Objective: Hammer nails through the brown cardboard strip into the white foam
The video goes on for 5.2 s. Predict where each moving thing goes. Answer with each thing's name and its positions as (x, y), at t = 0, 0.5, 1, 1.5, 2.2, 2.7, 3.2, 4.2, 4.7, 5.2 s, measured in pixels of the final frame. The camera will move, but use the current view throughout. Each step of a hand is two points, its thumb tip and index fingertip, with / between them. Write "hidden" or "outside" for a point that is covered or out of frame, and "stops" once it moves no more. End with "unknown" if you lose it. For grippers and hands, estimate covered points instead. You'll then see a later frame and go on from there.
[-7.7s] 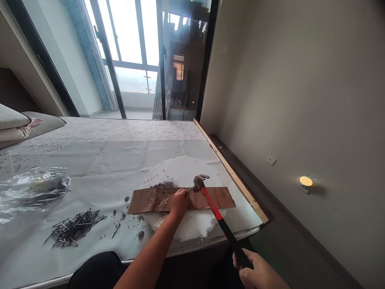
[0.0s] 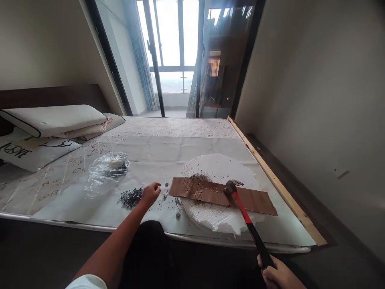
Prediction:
claw hammer with red and black handle: (248, 222) (248, 223) (254, 209) (232, 168) (229, 170) stops
left hand: (158, 189)/(161, 187) (165, 199)/(166, 199) (176, 193)/(175, 182) (197, 195)/(196, 185) (197, 193)/(197, 185) (206, 201)/(212, 198) (207, 203)/(214, 198) (208, 209)/(213, 201) (208, 211)/(213, 202) (208, 212)/(212, 198)
right hand: (262, 272)/(258, 268) (262, 273)/(259, 268) (263, 248)/(264, 249) (247, 181)/(250, 180) (241, 178)/(243, 175) (215, 173)/(218, 174) (210, 180)/(210, 179) (206, 193)/(207, 190) (206, 194)/(207, 192) unknown

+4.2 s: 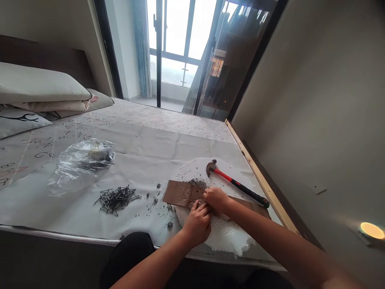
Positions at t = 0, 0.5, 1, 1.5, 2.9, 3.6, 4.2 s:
left hand: (211, 224)/(216, 214) (211, 226)/(216, 215) (209, 226)/(214, 210) (209, 224)/(212, 207) (213, 220)/(210, 201) stops

